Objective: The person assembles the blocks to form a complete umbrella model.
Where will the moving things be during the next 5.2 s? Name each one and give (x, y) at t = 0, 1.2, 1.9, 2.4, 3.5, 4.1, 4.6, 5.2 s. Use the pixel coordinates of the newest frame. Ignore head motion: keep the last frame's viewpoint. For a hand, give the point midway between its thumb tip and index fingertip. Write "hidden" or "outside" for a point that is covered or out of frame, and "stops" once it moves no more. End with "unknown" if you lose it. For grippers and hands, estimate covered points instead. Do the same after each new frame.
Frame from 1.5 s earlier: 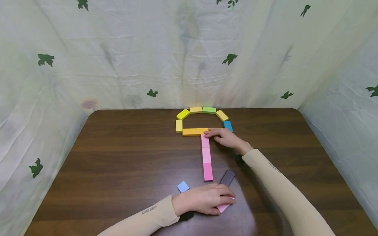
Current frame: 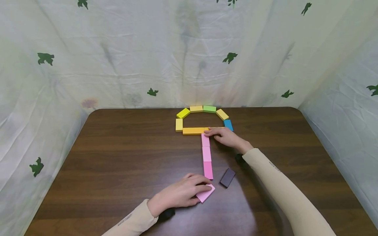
small light blue square block: hidden hidden (184, 186) (177, 175) (175, 172) stops
left hand: (201, 193) (197, 193) (181, 188) (175, 177) (212, 186) (223, 184) (220, 187) (224, 184)

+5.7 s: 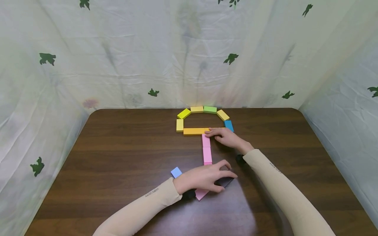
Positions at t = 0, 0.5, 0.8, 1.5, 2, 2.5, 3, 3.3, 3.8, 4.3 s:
dark gray rectangular block: (225, 181) (211, 178) (201, 176) (189, 184) (188, 187) stops
left hand: (224, 183) (210, 179) (201, 178) (189, 185) (187, 187) (184, 193) (185, 195) (186, 195) (185, 191) (176, 177)

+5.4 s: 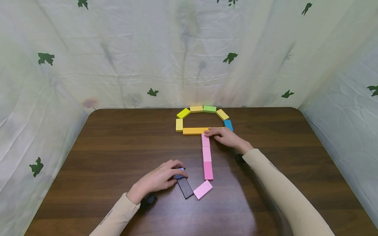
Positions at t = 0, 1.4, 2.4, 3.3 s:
left hand: (177, 178) (178, 180) (193, 194) unknown

